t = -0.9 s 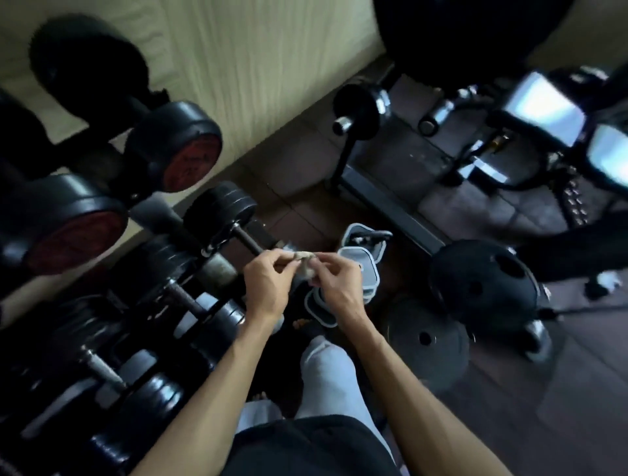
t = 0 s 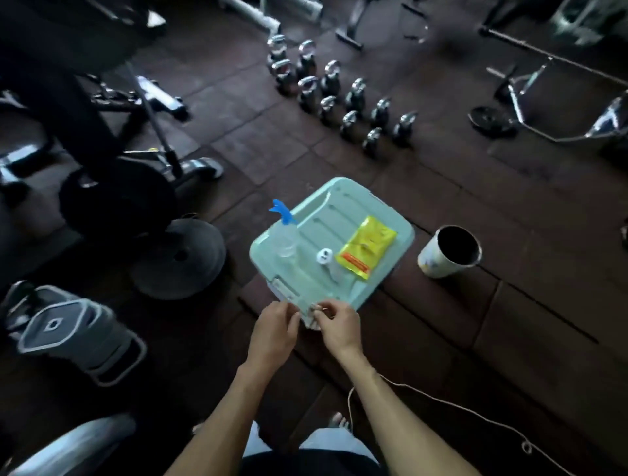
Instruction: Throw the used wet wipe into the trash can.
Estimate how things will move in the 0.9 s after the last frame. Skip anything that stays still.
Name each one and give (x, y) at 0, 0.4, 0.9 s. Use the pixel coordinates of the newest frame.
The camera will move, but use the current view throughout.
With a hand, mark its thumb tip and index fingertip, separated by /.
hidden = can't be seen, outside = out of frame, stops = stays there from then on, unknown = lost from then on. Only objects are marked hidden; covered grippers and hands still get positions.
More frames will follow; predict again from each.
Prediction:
crumpled white wet wipe: (309, 316) (457, 326) (521, 246)
left hand: (296, 316)/(296, 317) (420, 319)/(418, 317) (491, 232)/(486, 235)
right hand: (316, 313)/(313, 310) (462, 324)/(459, 325) (527, 248)/(523, 244)

